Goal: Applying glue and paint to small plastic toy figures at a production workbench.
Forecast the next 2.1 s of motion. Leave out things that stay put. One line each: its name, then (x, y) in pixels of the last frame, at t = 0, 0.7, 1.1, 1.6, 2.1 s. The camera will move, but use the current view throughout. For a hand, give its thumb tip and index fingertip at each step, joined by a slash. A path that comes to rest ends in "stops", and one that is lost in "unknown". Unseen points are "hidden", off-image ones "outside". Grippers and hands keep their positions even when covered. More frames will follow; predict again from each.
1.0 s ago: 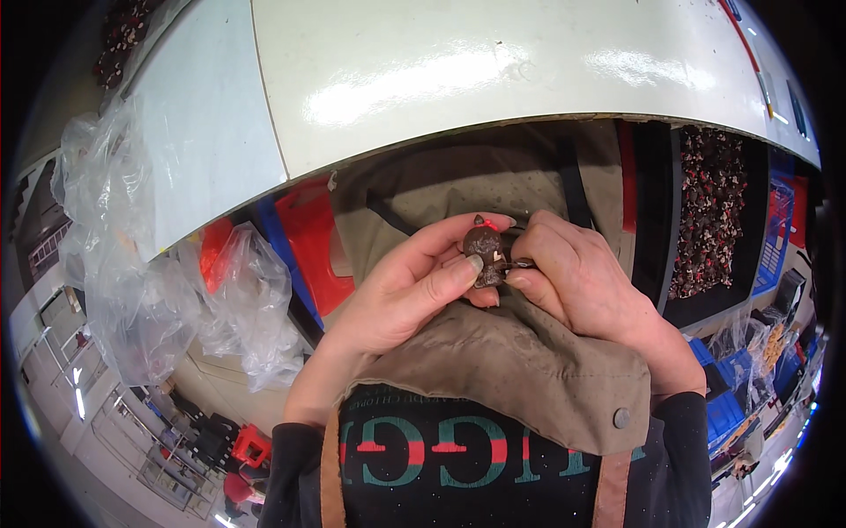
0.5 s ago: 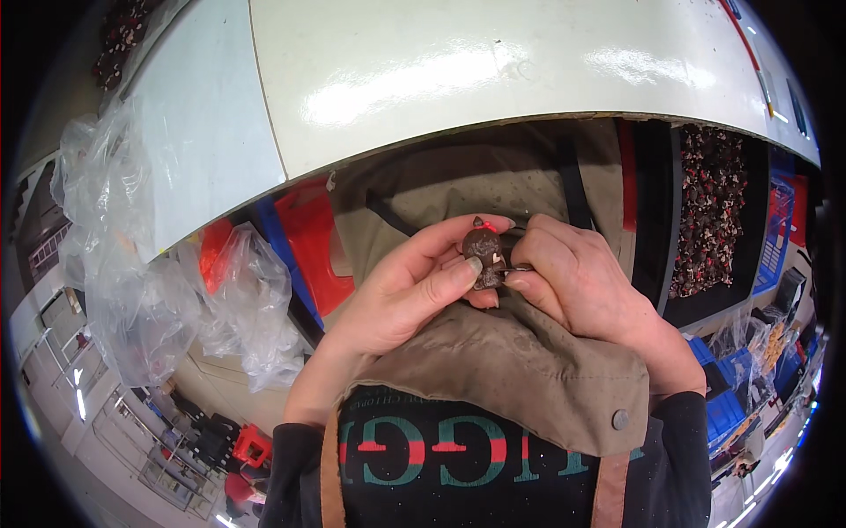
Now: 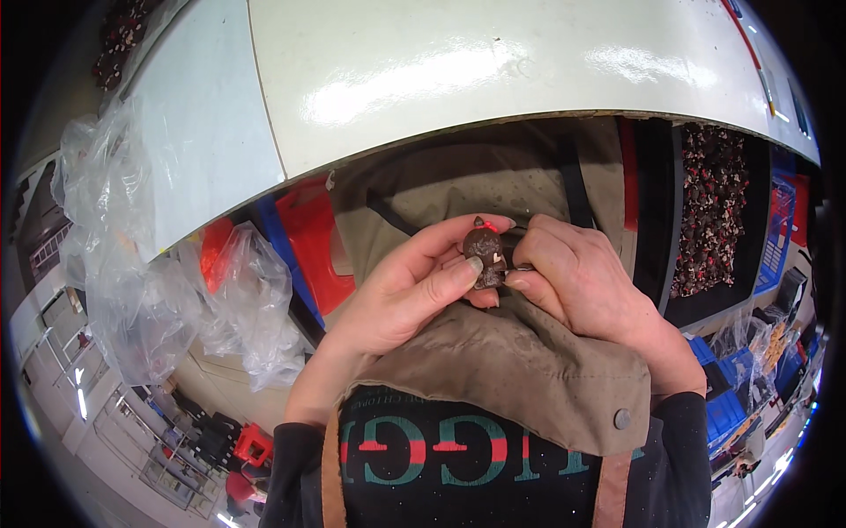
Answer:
left hand: (477, 261)/(495, 221) (477, 278)/(494, 214) (481, 286)/(488, 215) unknown

